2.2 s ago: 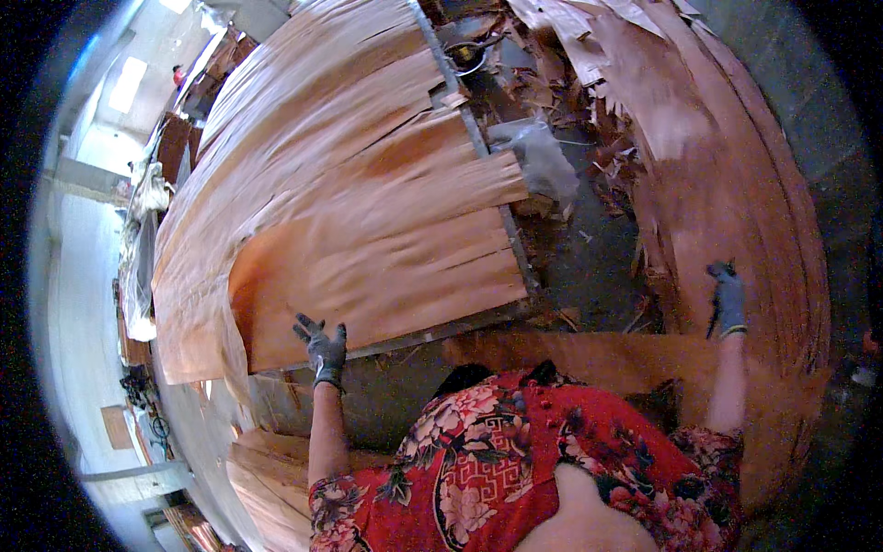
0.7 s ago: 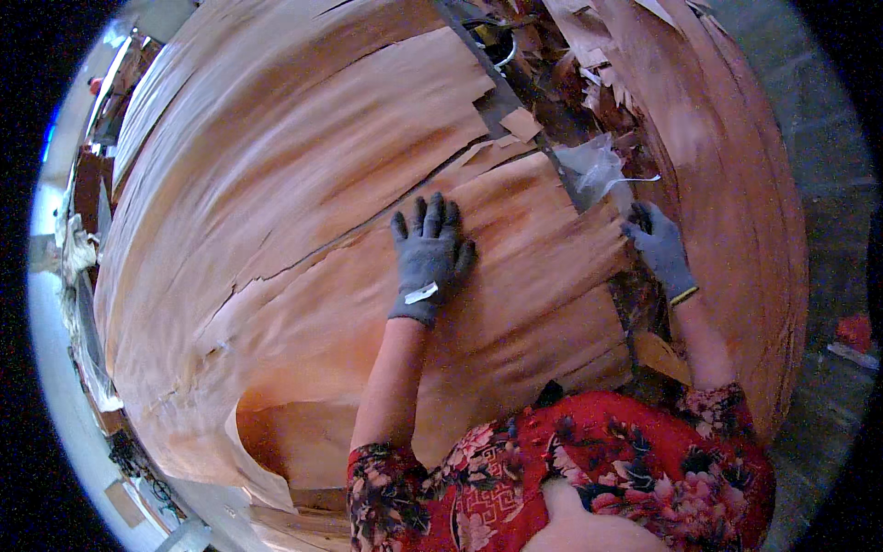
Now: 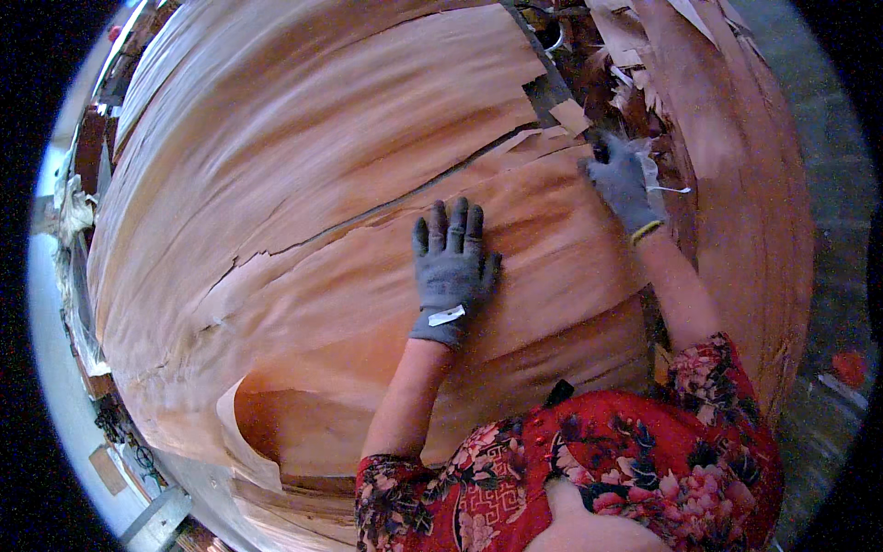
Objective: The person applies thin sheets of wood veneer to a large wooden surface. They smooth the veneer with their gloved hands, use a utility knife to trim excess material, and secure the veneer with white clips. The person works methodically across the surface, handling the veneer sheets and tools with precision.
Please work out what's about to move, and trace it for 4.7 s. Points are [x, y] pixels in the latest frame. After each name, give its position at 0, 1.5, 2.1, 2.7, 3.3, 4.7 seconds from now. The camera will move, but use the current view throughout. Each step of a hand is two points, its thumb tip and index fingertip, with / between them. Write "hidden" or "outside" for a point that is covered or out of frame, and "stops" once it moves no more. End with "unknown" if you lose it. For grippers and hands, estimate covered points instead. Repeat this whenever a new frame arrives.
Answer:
black utility knife: [599, 146] [553, 67] [555, 67] [555, 64] [554, 58] [509, 93]
narrow veneer sheet with curled end: [435, 324] [411, 336] stops
wide cracked veneer sheet: [324, 117] [283, 137] [283, 148] [321, 121] [320, 104] [336, 23]
left hand: [493, 255]/[475, 208] [298, 254]/[260, 244] [301, 252]/[268, 236] [306, 249]/[282, 221] [309, 251]/[285, 225] [423, 210]/[398, 175]
right hand: [588, 157]/[598, 147] [529, 72]/[540, 76] [535, 87]/[546, 54] [539, 81]/[548, 57] [528, 80]/[531, 78] [498, 115]/[507, 87]

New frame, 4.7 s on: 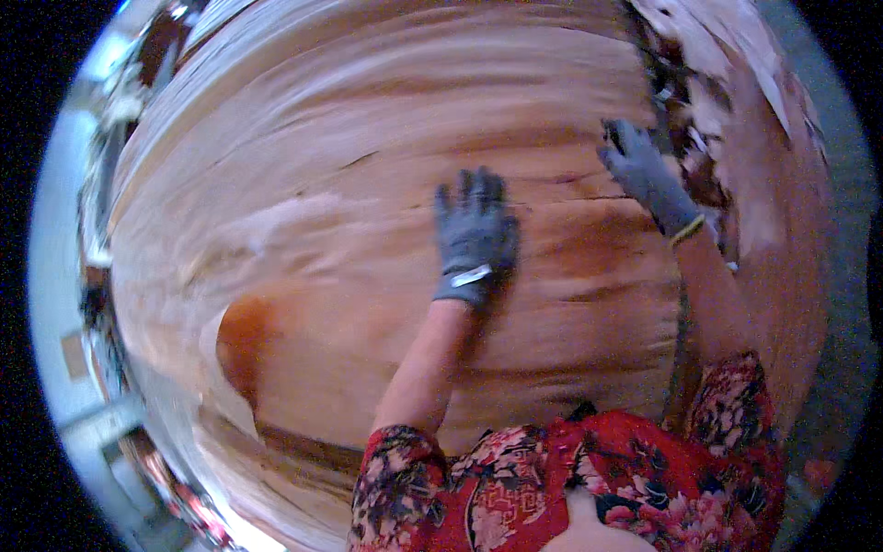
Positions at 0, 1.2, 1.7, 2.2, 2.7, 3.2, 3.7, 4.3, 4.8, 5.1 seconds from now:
black utility knife: [613, 137] [557, 192] stops
white tape strip: hidden hidden [733, 264] [733, 264] [733, 264] [733, 264] [733, 264] [733, 264] [690, 259] [780, 202]
left hand: [510, 217]/[496, 178] [501, 380]/[473, 337] [535, 459]/[518, 432] [595, 458]/[580, 430] [665, 454]/[662, 438] [699, 391]/[689, 369] [736, 354]/[718, 339] [739, 349]/[719, 339] [737, 331]/[718, 314] [762, 261]/[746, 227]

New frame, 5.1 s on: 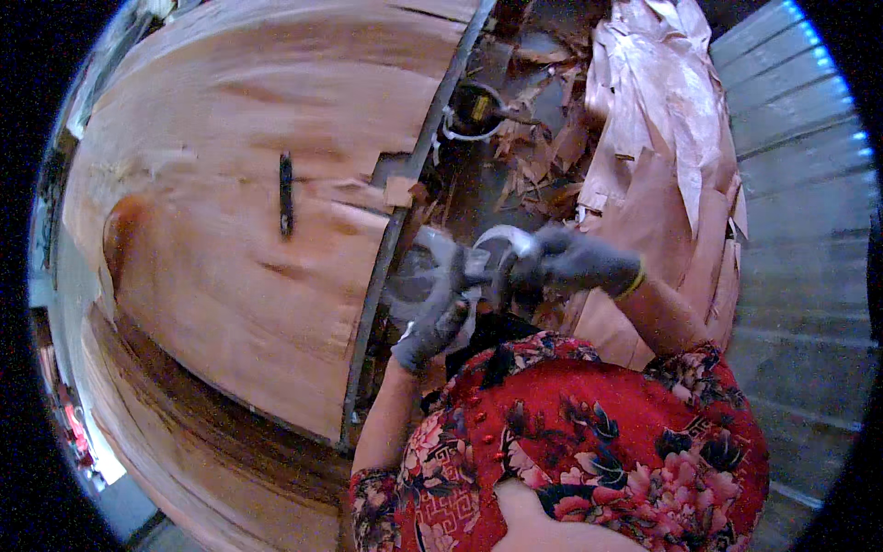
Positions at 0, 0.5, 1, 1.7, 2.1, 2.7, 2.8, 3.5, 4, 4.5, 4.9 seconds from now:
white tape strip: [502, 237] [585, 80] [516, 134] [504, 175] [518, 136] [468, 104] [465, 106] [469, 140] [475, 252] [500, 133] [512, 39]
left hand: [476, 308]/[473, 266] [487, 196]/[470, 166] [485, 222]/[481, 220] [498, 190]/[474, 173] [494, 181]/[487, 185] [471, 131]/[475, 136] [468, 134]/[472, 138] [471, 169]/[472, 180] [465, 285]/[466, 298] [453, 176]/[446, 187] [496, 75]/[490, 80]
right hand: [527, 270]/[514, 278] [649, 20]/[615, 7] [500, 180]/[489, 178] [496, 183]/[476, 154] [507, 180]/[475, 156] [514, 137]/[496, 128] [514, 141]/[498, 131] [506, 133]/[493, 132] [501, 157]/[480, 144] [534, 110]/[523, 112] [524, 73]/[493, 62]

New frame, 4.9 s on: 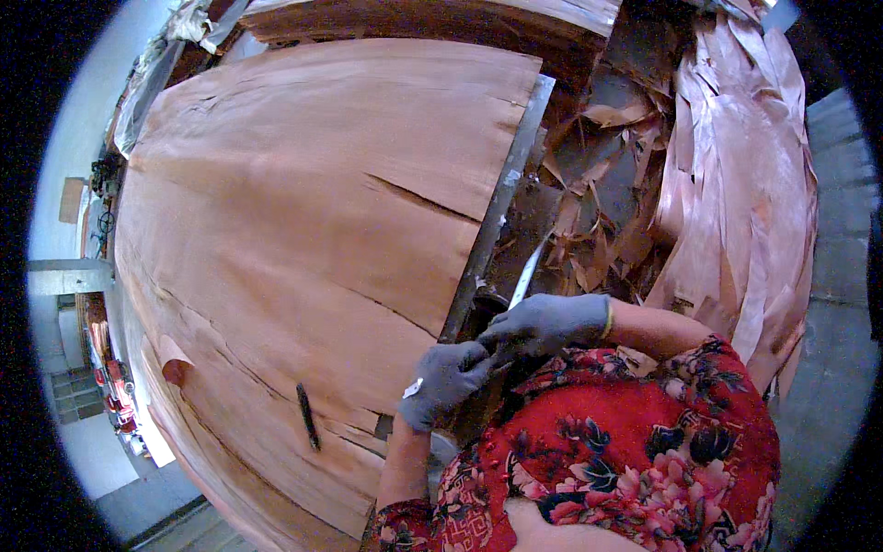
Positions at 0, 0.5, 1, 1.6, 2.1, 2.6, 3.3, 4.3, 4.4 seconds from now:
white tape strip: [524, 280] [531, 218] [491, 197] [493, 186] [540, 205] [457, 226] [532, 171] [488, 159] [484, 167]
left hand: [488, 364]/[482, 361] [450, 238]/[420, 202] [453, 239]/[435, 200] [456, 239]/[433, 196] [460, 239]/[427, 196] [463, 237]/[407, 193] unknown
right hand: [528, 347]/[489, 335] [530, 220]/[521, 213] [490, 196]/[486, 208] [497, 188]/[490, 195] [487, 182]/[479, 184] [467, 208]/[474, 203] [530, 152]/[519, 155] [501, 167]/[503, 171] [506, 174]/[508, 172]

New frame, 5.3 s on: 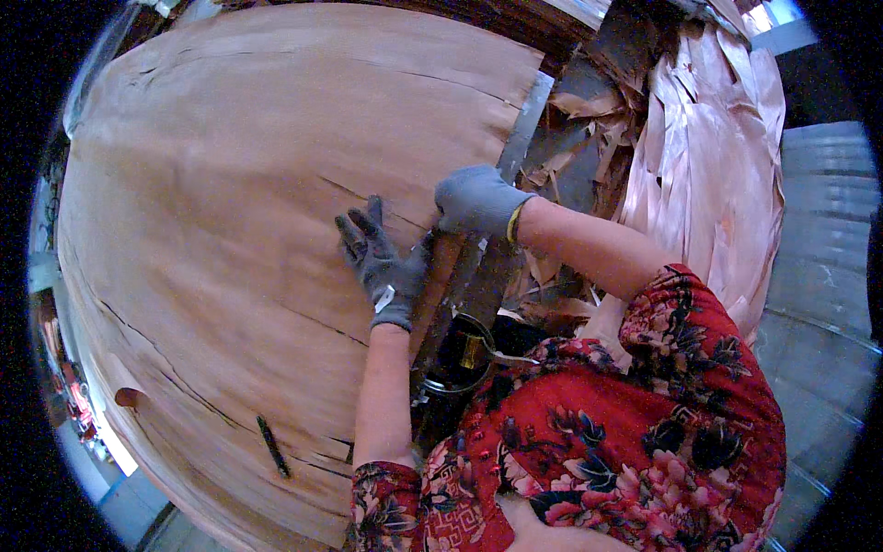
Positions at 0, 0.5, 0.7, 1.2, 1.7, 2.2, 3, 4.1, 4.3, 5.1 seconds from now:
white tape strip: [432, 232] [451, 217] [458, 211] [358, 199] hidden hidden [462, 303] [460, 289] [459, 301] [430, 330]
left hand: [427, 237]/[377, 196] [436, 197]/[400, 157] [444, 193]/[417, 154] [451, 194]/[443, 180] [393, 222]/[349, 198] [356, 158]/[309, 143] [336, 287]/[315, 252] [358, 331]/[332, 305] [363, 333]/[343, 303] [369, 331]/[354, 306]
right hand: [451, 223]/[461, 211] [460, 213]/[465, 204] [480, 234]/[481, 226] [369, 189]/[375, 177] [365, 184]/[375, 165] [378, 165]/[385, 158] [468, 304]/[464, 314] [447, 276]/[449, 283] [449, 284]/[448, 291] [441, 332]/[445, 324]

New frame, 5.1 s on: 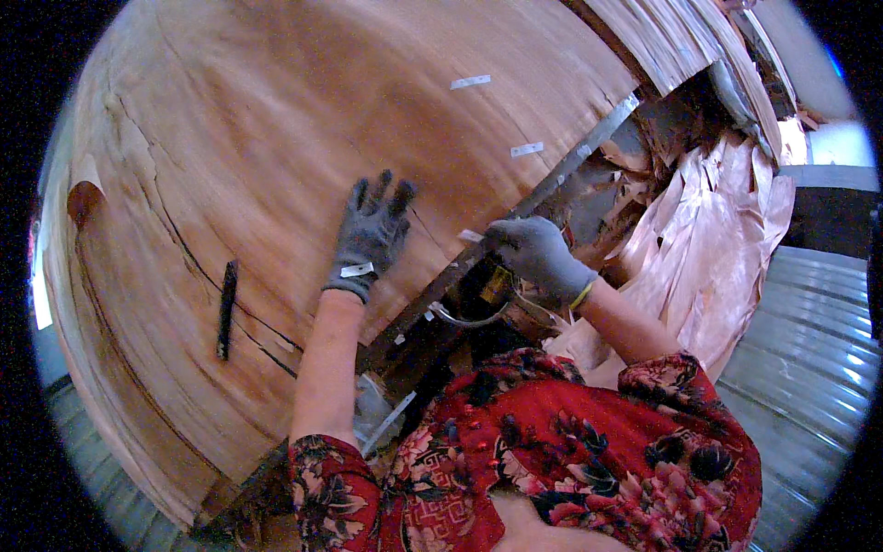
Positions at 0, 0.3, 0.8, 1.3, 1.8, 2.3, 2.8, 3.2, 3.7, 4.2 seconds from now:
white tape strip: [475, 237] [422, 243] [433, 240] [467, 276] [376, 178] [418, 169] [470, 217] [394, 318] [366, 353] [360, 336]
left hand: [402, 223]/[412, 184] [409, 227]/[412, 182] [422, 228]/[411, 176] [436, 201]/[430, 164] [456, 235]/[441, 197] [424, 195]/[403, 161] [331, 281]/[311, 261] [296, 362]/[244, 357] [294, 366]/[246, 357] [216, 293]/[175, 274]
right hand: [487, 241]/[490, 238] [447, 241]/[455, 239] [456, 226]/[473, 221] [489, 276]/[475, 265] [389, 176]/[410, 168] [426, 173]/[430, 171] [470, 221]/[463, 225] [395, 316]/[389, 313] [366, 337]/[351, 340] [353, 315]/[343, 318]

